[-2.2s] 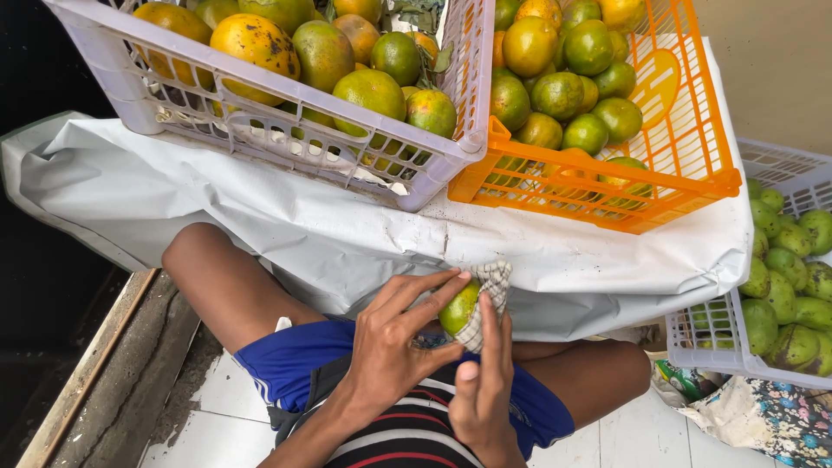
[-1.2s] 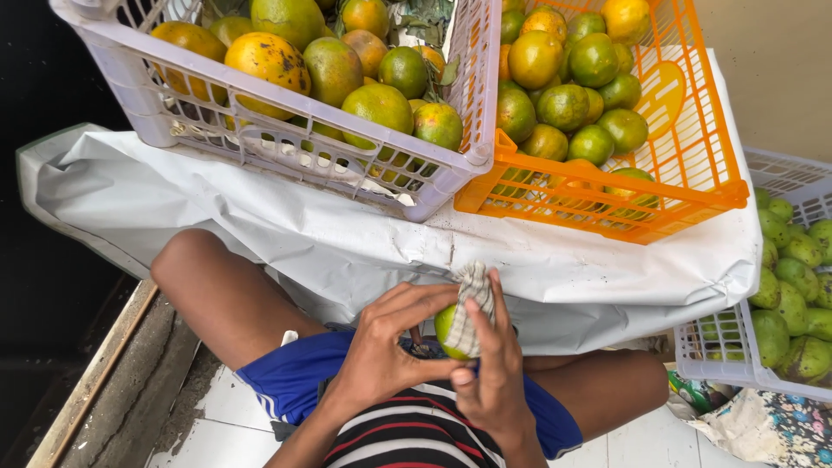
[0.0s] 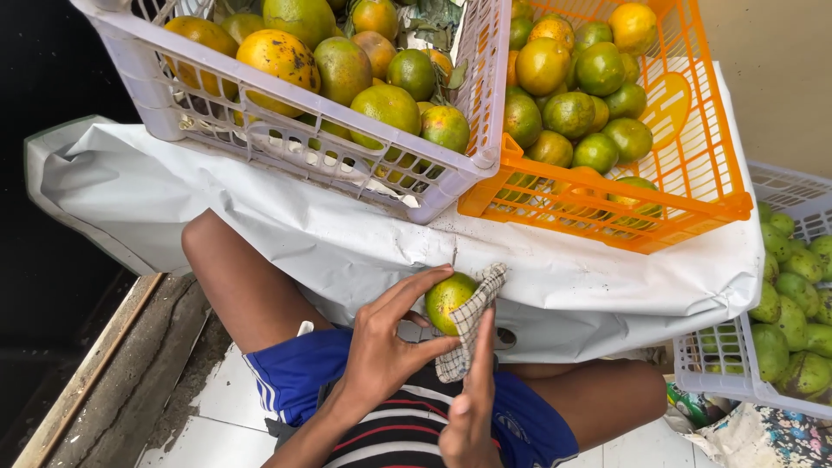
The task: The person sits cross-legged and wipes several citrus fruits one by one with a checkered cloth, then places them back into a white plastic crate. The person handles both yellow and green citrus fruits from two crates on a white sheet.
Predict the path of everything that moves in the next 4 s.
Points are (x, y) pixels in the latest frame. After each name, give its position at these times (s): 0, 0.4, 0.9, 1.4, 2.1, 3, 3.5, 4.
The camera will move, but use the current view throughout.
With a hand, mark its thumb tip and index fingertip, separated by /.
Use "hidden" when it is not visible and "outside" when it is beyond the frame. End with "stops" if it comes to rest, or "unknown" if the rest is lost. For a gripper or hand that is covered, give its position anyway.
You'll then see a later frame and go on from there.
checkered cloth: (472, 319) (473, 298) (492, 318) (487, 314) (482, 332) (489, 303) (488, 322) (476, 326)
green citrus with yellow patch: (451, 302) (471, 354) (460, 325) (460, 305) (460, 306) (465, 345) (461, 315) (458, 298)
left hand: (461, 337)/(451, 272) (473, 393)/(474, 317) (474, 365)/(460, 297) (475, 345)/(462, 282) (466, 346)/(459, 271) (484, 386)/(477, 303) (476, 364)/(469, 290) (469, 344)/(455, 266)
right hand: (463, 397)/(492, 315) (518, 370)/(472, 312) (471, 407)/(493, 325) (459, 406)/(486, 322) (481, 412)/(500, 332) (480, 409)/(480, 325) (488, 438)/(493, 341) (462, 419)/(483, 335)

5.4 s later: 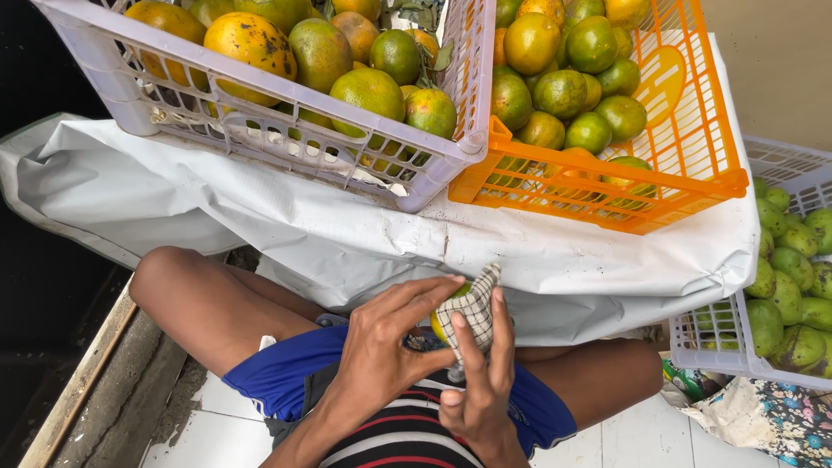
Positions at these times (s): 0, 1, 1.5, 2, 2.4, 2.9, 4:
checkered cloth: (471, 313) (471, 321) (487, 332) (490, 324) (483, 316) (468, 309) (471, 323)
green citrus with yellow patch: (447, 312) (448, 313) (465, 315) (469, 326) (458, 328) (448, 297) (450, 305)
left hand: (472, 346)/(461, 282) (464, 352)/(455, 281) (477, 357)/(462, 281) (477, 367)/(468, 290) (473, 371)/(462, 301) (460, 335)/(448, 267) (466, 351)/(451, 272)
right hand: (453, 394)/(457, 318) (474, 396)/(472, 316) (497, 402)/(513, 308) (524, 378)/(500, 292) (484, 393)/(489, 311) (463, 400)/(468, 309) (454, 407)/(483, 325)

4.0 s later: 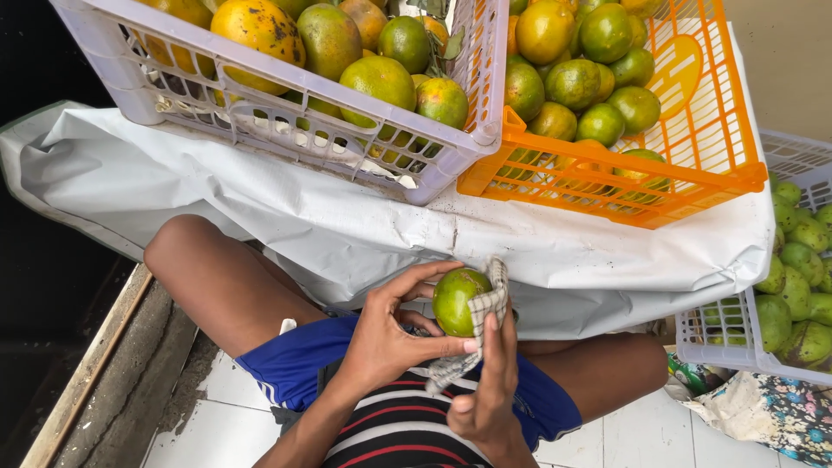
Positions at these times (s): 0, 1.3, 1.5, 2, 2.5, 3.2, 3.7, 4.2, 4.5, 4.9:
checkered cloth: (481, 319) (467, 318) (464, 306) (488, 319) (480, 312) (465, 306) (477, 309) (496, 313) (474, 314) (476, 286)
green citrus with yellow patch: (460, 300) (455, 286) (455, 347) (466, 310) (455, 292) (452, 278) (455, 296) (469, 321) (457, 291) (473, 337)
left hand: (477, 347)/(462, 267) (466, 324)/(461, 259) (465, 356)/(456, 319) (481, 363)/(478, 282) (468, 338)/(454, 260) (465, 325)/(461, 264) (470, 339)/(460, 264) (472, 367)/(473, 284) (462, 327)/(458, 260) (476, 386)/(475, 303)
right hand: (464, 403)/(493, 321) (462, 416)/(450, 326) (472, 390)/(445, 316) (479, 417)/(491, 327) (475, 404)/(501, 309) (467, 404)/(460, 316) (489, 396)/(480, 307) (524, 353)/(499, 288) (462, 387)/(489, 307) (543, 342)/(487, 292)

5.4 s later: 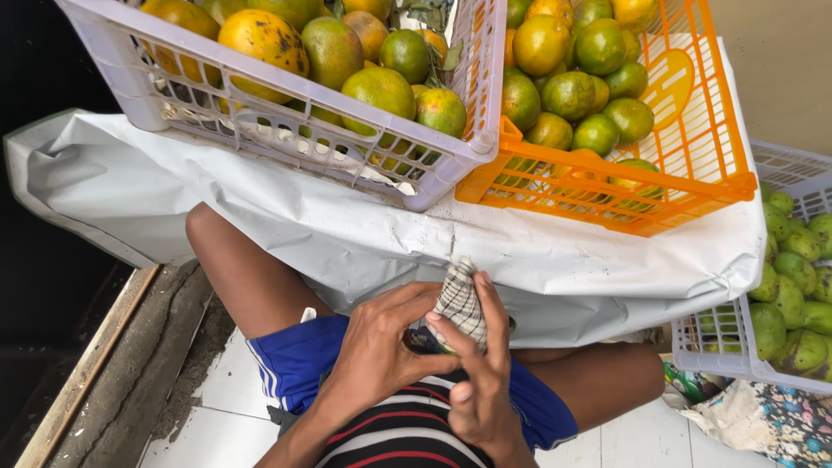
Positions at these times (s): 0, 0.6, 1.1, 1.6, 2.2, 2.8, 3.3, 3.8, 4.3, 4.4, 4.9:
checkered cloth: (459, 306) (466, 320) (483, 318) (496, 312) (485, 301) (477, 286) (473, 304) (471, 325) (470, 322) (480, 322) (463, 309)
green citrus with yellow patch: (442, 341) (446, 317) (449, 298) (467, 327) (460, 316) (460, 314) (460, 338) (456, 354) (448, 308) (461, 352) (464, 328)
left hand: (467, 352)/(455, 309) (463, 370)/(462, 296) (460, 343)/(442, 264) (469, 378)/(468, 290) (475, 365)/(456, 284) (474, 358)/(453, 285) (472, 364)/(456, 295) (474, 377)/(469, 319) (470, 352)/(457, 288) (470, 387)/(466, 309) (464, 345)/(454, 285)
right hand: (465, 387)/(431, 318) (466, 417)/(451, 328) (438, 429)/(479, 341) (517, 387)/(509, 298) (514, 365)/(497, 291) (502, 346)/(489, 283) (503, 367)/(461, 301) (485, 388)/(459, 316) (454, 406)/(458, 325) (492, 395)/(469, 317) (444, 395)/(447, 313)

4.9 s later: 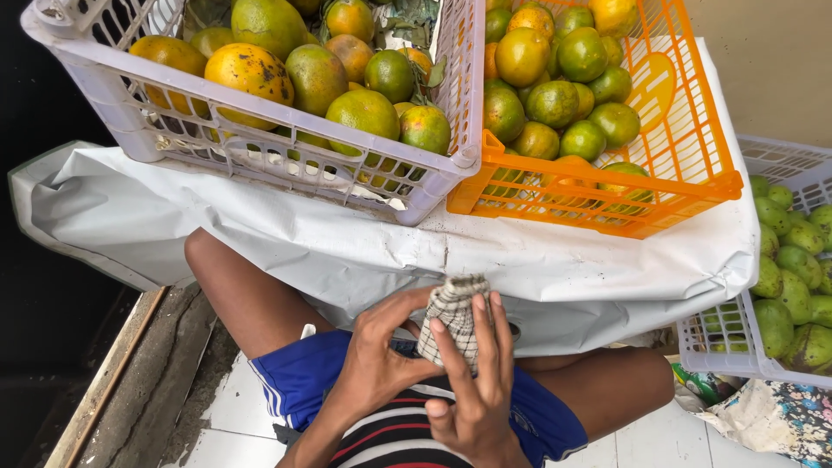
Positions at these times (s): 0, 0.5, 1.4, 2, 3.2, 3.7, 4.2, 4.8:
checkered cloth: (452, 320) (486, 322) (461, 309) (471, 308) (481, 349) (491, 323) (517, 325) (791, 102)
green citrus with yellow patch: (456, 339) (457, 315) (468, 348) (474, 356) (475, 318) (486, 365) (464, 244) (703, 114)
left hand: (457, 355)/(444, 296) (467, 354)/(454, 273) (473, 371)/(459, 301) (472, 384)/(460, 317) (481, 348)/(461, 294) (492, 390)/(480, 329) (463, 276)/(429, 196) (671, 193)/(719, 46)
right hand: (436, 408)/(437, 325) (452, 418)/(487, 342) (508, 365)/(458, 305) (525, 362)/(470, 312) (514, 378)/(507, 307) (508, 396)/(497, 320) (522, 356)/(543, 327) outside

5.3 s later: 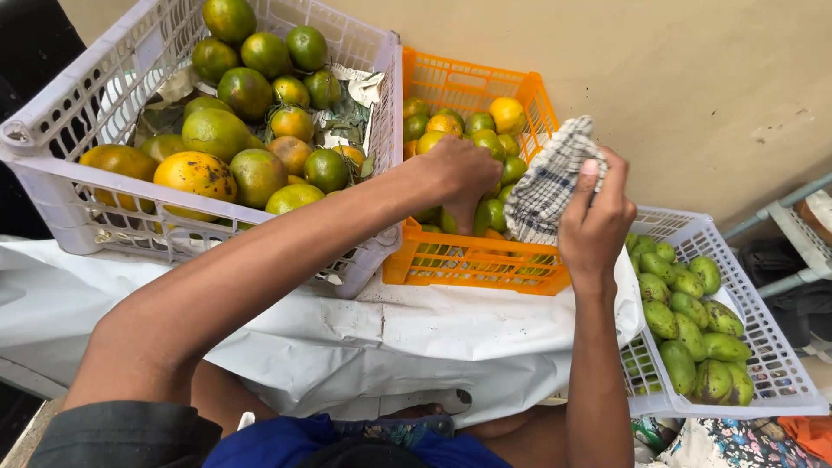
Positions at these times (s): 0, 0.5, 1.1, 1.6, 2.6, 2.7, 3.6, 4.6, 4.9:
checkered cloth: (551, 182) (548, 183) (533, 190) (504, 163) (459, 159) (459, 159) (487, 392) (453, 391) (428, 380)
green citrus with yellow patch: (473, 218) (464, 233) stops
dark green citrus: (326, 170) (326, 170) (326, 170) (326, 170) (348, 130) (356, 112) (431, 348) (399, 387) (411, 405)
left hand: (466, 241)/(466, 199) (447, 236)/(487, 213) (276, 69)/(308, 52) (318, 138)/(331, 103) (336, 162)/(349, 116) (351, 153)/(366, 92) (431, 365)/(457, 316) (412, 422)/(385, 345) (423, 439)/(415, 373)
right hand: (591, 165)/(591, 154) (587, 168)/(586, 158) (564, 177)/(568, 161) (553, 150)/(554, 129) (491, 139)/(494, 127) (493, 139)/(496, 127) (536, 371)/(508, 367) (467, 411)/(468, 383) (442, 445)/(450, 379)

